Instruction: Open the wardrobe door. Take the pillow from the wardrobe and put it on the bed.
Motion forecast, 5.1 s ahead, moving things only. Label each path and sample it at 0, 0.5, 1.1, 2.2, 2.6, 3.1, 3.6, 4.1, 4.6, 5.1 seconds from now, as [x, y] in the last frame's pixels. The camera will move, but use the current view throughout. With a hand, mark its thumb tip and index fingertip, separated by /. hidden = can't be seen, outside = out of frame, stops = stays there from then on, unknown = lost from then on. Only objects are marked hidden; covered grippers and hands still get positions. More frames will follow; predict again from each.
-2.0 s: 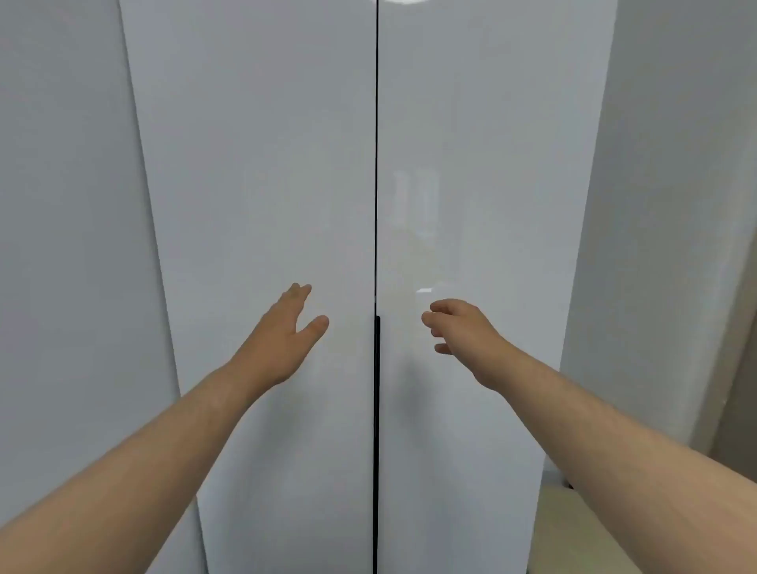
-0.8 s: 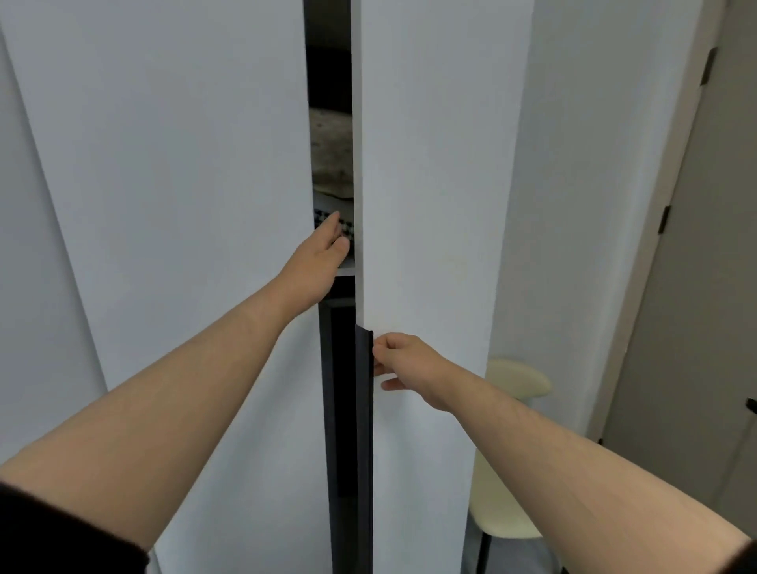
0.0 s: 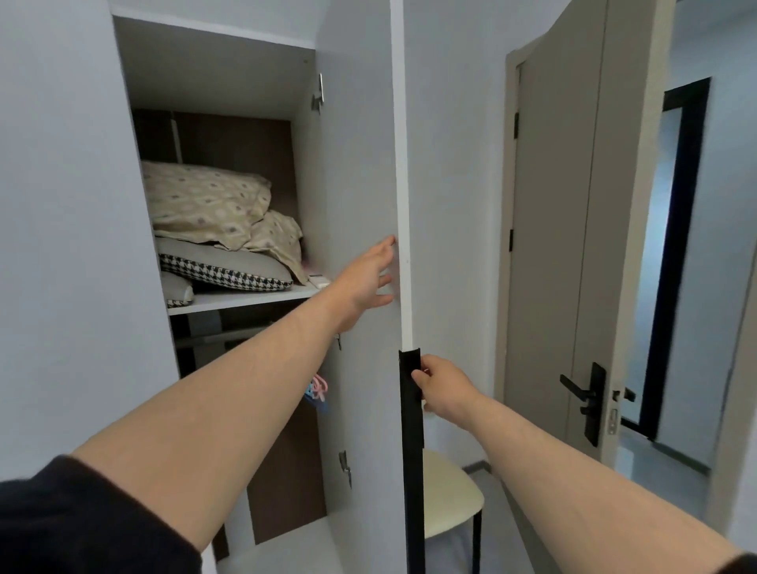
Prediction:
white wardrobe door with black handle: [367, 320] [373, 308] [372, 182] stops
plain white wardrobe door: [77, 308] [77, 308] [77, 308] [30, 271] [13, 268] outside outside outside outside outside
left hand: [392, 246]/[391, 236] [356, 282]/[343, 250] [123, 306]/[87, 266] [165, 291]/[118, 253] [115, 302]/[59, 249] outside outside outside outside [14, 213]/outside
right hand: [415, 370]/[410, 375] [411, 325]/[414, 300] [234, 330]/[232, 298] [230, 326]/[222, 295] [232, 328]/[222, 295] outside outside outside outside [150, 193]/[160, 191]

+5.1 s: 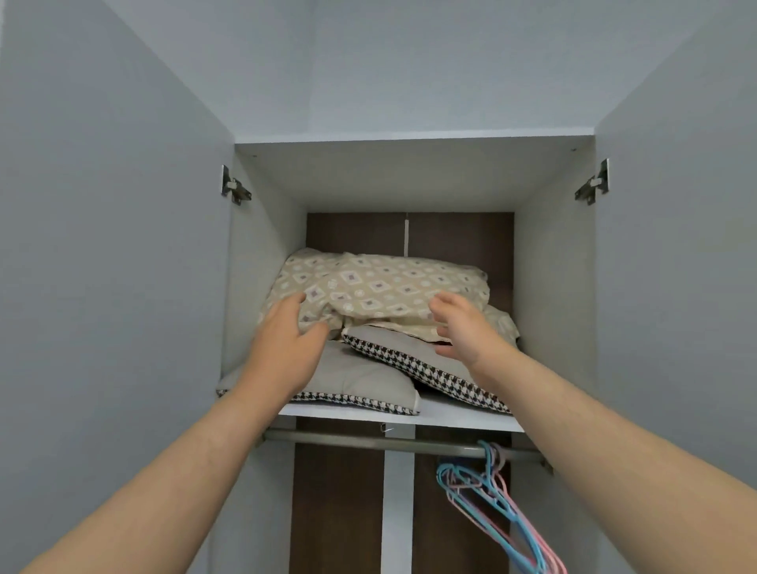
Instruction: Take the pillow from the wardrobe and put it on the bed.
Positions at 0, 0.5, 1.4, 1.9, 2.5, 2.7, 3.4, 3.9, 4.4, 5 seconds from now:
beige diamond-patterned pillow: [378, 290] [378, 290] [379, 297] [376, 311] [377, 282] [381, 303] [408, 523] outside hidden hidden
left hand: [322, 319]/[305, 288] [340, 296]/[325, 285] [332, 275]/[299, 287] [328, 295]/[309, 303] [308, 260]/[293, 269] [301, 267]/[283, 277] [278, 435]/[264, 436] [351, 526]/[341, 513] unknown
right hand: [430, 300]/[431, 295] [453, 303]/[472, 289] [426, 281]/[443, 299] [424, 306]/[440, 317] [445, 260]/[462, 266] [467, 275]/[485, 282] [560, 505]/[605, 512] unknown

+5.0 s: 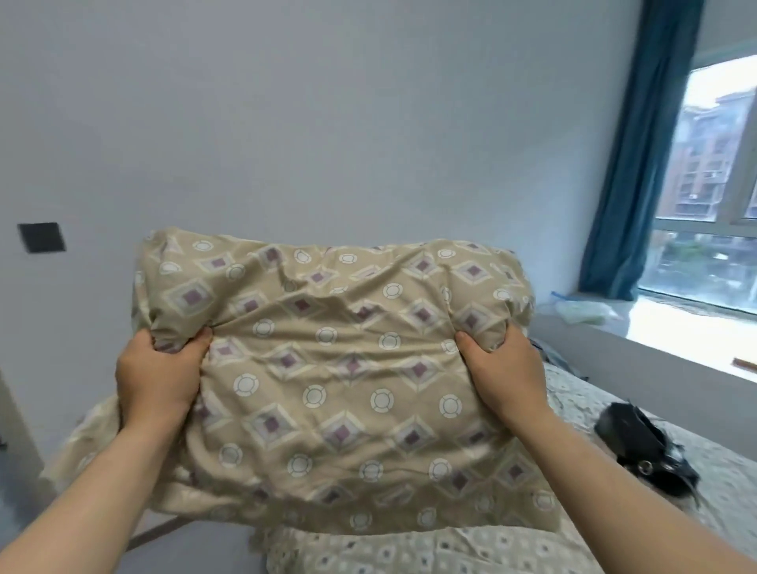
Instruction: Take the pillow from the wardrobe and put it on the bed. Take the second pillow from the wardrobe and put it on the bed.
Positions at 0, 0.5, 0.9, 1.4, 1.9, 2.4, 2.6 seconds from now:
beige diamond-patterned pillow: [334, 381] [433, 385] [469, 521] outside [453, 547] hidden hidden
left hand: [206, 328]/[183, 342] [389, 346]/[380, 348] [436, 462]/[426, 459] [431, 532]/[417, 524] [474, 451]/[473, 444] [573, 352]/[590, 335] [676, 378]/[711, 355]
right hand: [461, 329]/[480, 327] [539, 406]/[566, 414] outside outside [540, 517]/[577, 531] [732, 441]/outside unknown

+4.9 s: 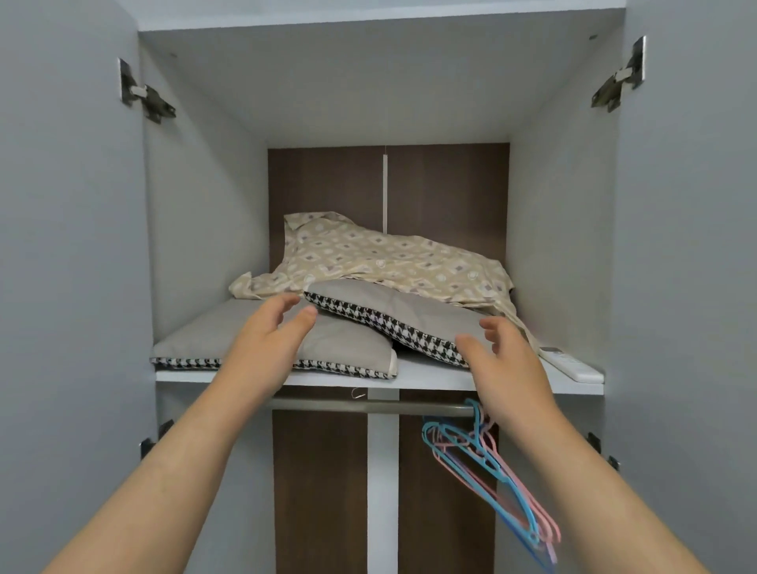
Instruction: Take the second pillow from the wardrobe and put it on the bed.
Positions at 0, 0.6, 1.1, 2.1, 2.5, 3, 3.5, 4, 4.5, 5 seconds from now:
beige diamond-patterned pillow: [384, 260] [384, 260] [383, 263] [376, 233] [372, 320] [345, 465] outside hidden hidden hidden
left hand: [312, 305]/[307, 290] [341, 235]/[322, 235] [342, 257]/[313, 276] [300, 213]/[278, 218] [245, 269]/[215, 276] [178, 393]/[159, 383] [176, 507]/[189, 465] unknown
right hand: [461, 333]/[475, 313] [446, 256]/[471, 259] [439, 277]/[464, 288] [477, 224]/[500, 230] [522, 290]/[553, 307] [578, 465]/[638, 499] unknown

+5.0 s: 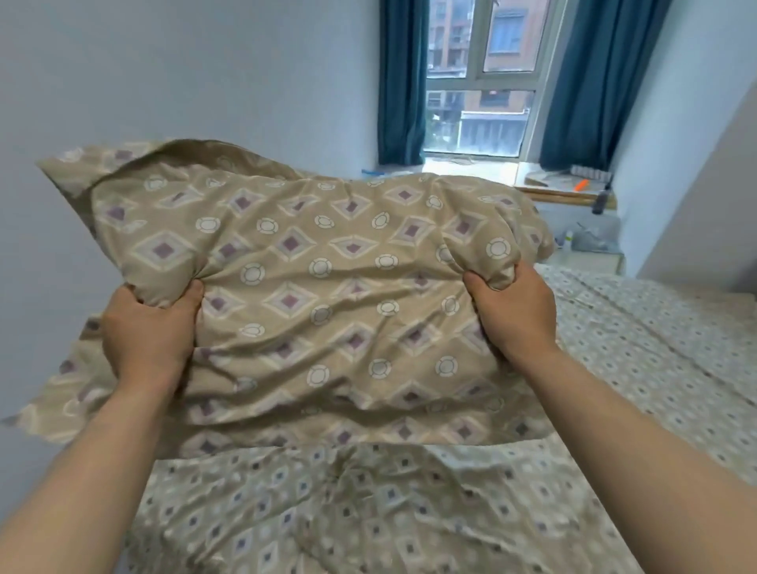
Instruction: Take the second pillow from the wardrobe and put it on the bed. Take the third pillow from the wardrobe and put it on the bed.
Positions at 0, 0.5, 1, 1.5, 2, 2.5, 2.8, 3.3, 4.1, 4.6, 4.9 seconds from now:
beige diamond-patterned pillow: [322, 305] [438, 410] [444, 459] [488, 426] stops
left hand: [193, 278]/[157, 285] [366, 391]/[348, 393] [387, 439]/[359, 434] [430, 373]/[420, 365] [575, 314]/[577, 299] unknown
right hand: [467, 268]/[492, 267] [540, 437]/[556, 457] [522, 495]/[547, 515] [558, 412]/[583, 404] outside unknown

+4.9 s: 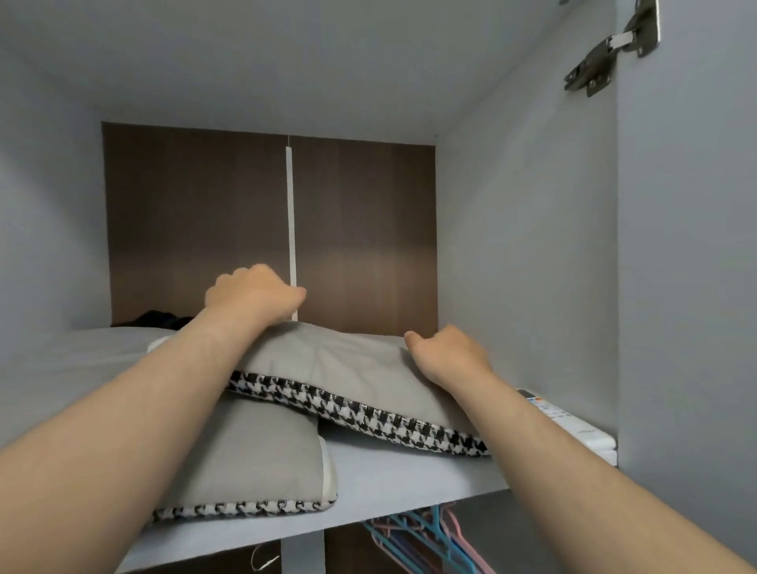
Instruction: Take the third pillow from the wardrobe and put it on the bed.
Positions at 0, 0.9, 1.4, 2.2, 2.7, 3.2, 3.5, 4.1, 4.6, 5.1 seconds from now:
grey cushion with houndstooth trim: [349, 381] [231, 347] hidden hidden hidden hidden hidden hidden hidden hidden
left hand: [299, 289]/[266, 288] [288, 293]/[257, 300] [258, 369]/[229, 376] unknown
right hand: [410, 332]/[435, 345] [408, 323]/[440, 335] outside unknown

